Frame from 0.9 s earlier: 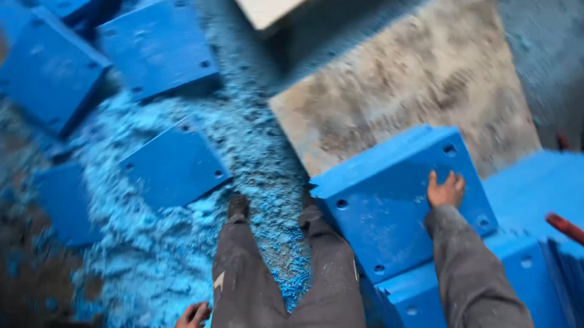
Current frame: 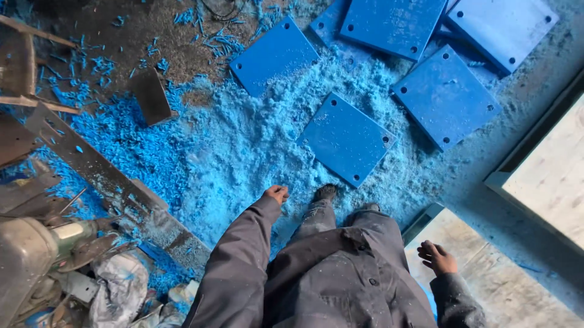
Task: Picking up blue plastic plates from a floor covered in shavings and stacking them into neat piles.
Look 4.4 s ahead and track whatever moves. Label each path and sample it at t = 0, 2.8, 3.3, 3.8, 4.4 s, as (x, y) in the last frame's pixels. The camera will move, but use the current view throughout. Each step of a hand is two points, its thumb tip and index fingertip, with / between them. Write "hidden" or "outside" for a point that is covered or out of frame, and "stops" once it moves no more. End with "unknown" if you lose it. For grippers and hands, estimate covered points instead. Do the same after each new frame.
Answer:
blue plastic plate with corner holes: (347, 138) (404, 139) hidden hidden (419, 154)
blue plastic plate with corner holes: hidden (339, 113) (340, 121) (338, 117) (354, 111)
left hand: (289, 187)/(288, 188) (315, 153)/(313, 156) (361, 141)/(366, 135) (357, 147)/(364, 144) (324, 109)/(328, 98)
right hand: (429, 242)/(423, 244) (397, 175)/(412, 172) unknown

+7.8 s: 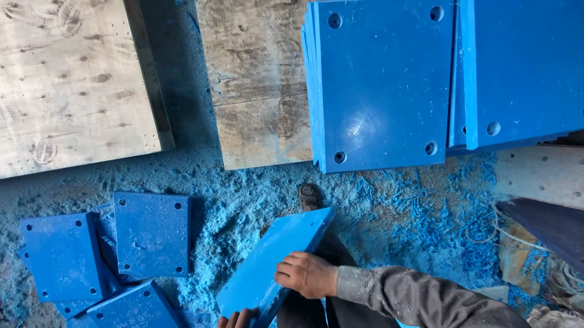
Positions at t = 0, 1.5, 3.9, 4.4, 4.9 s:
blue plastic plate with corner holes: (274, 266) (385, 83) hidden hidden hidden
left hand: outside/(253, 320) (342, 176)/(324, 165) outside outside outside
right hand: (294, 285)/(278, 275) (417, 179)/(407, 181) unknown

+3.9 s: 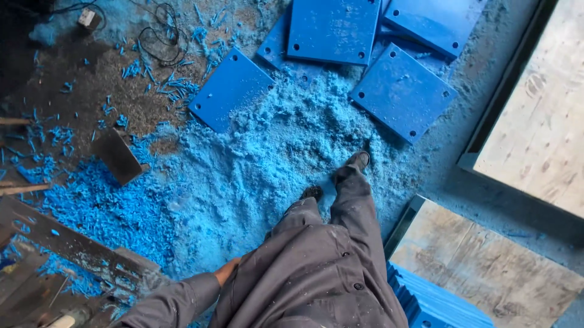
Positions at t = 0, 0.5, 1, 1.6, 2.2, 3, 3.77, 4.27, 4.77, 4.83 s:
blue plastic plate with corner holes: (231, 89) (231, 89) (231, 89) (231, 89) (227, 91) (173, 59) (237, 83) (228, 115) (217, 131) (216, 134)
left hand: (249, 261)/(259, 266) (284, 236)/(292, 244) (272, 184)/(273, 182) (281, 90)/(281, 94) (265, 82)/(265, 83) (225, 88)/(229, 90) (218, 71)/(208, 81) (207, 80)/(205, 83) unknown

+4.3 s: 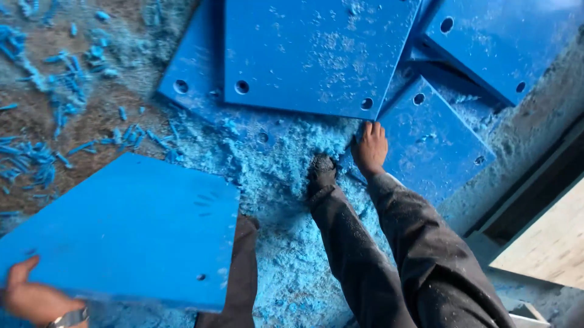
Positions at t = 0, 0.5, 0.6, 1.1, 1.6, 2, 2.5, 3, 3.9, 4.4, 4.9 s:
blue plastic plate with corner holes: (128, 232) (117, 239) (116, 239) (156, 250) outside (255, 304) outside outside outside outside outside
blue plastic plate with corner holes: (315, 47) (308, 52) (311, 49) (338, 38) (528, 310) outside outside outside outside outside outside
right hand: (353, 140)/(367, 127) (361, 114)/(362, 108) (363, 118)/(365, 112) (426, 142)/(439, 99) outside outside outside outside outside outside outside

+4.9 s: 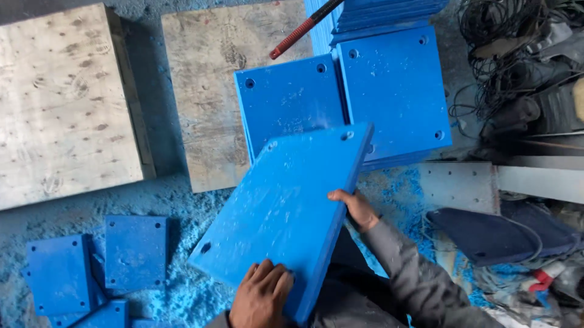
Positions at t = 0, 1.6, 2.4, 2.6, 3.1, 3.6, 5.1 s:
pair of blue plastic plates: (60, 275) (60, 275) (60, 275) (60, 275) (60, 275) (60, 275) (104, 288)
left hand: (289, 293)/(286, 282) outside outside outside outside (89, 322)/(94, 320) (91, 322)/(110, 322)
right hand: (332, 196)/(328, 191) (235, 209)/(240, 209) (95, 264)/(102, 259) (83, 277)/(91, 272) (95, 273)/(102, 270) (95, 299)/(109, 292) (126, 303)/(137, 294)

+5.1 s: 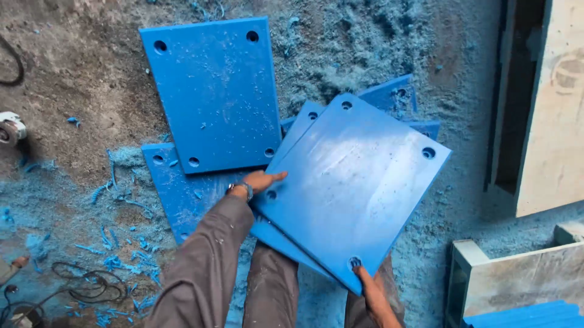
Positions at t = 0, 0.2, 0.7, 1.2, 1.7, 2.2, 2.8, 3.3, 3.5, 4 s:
pair of blue plastic plates: (349, 191) (351, 195) (362, 228) (379, 226) (349, 231) (431, 293) (529, 288) (512, 270) (502, 277) (502, 277)
left hand: (285, 175)/(269, 177) (276, 184)/(253, 185) (319, 206)/(291, 221) (361, 202)/(349, 206) (303, 196)/(270, 202) (388, 289)/(382, 255) (582, 289)/(543, 271) (521, 274)/(499, 258) (506, 279)/(487, 272) (365, 257)/(352, 256)
right hand: (359, 270)/(360, 262) (361, 278)/(361, 268) (419, 296)/(407, 299) (445, 274)/(428, 272) (416, 284)/(391, 277) outside outside outside/(458, 327) (425, 309)/(419, 303) (397, 256)/(392, 253)

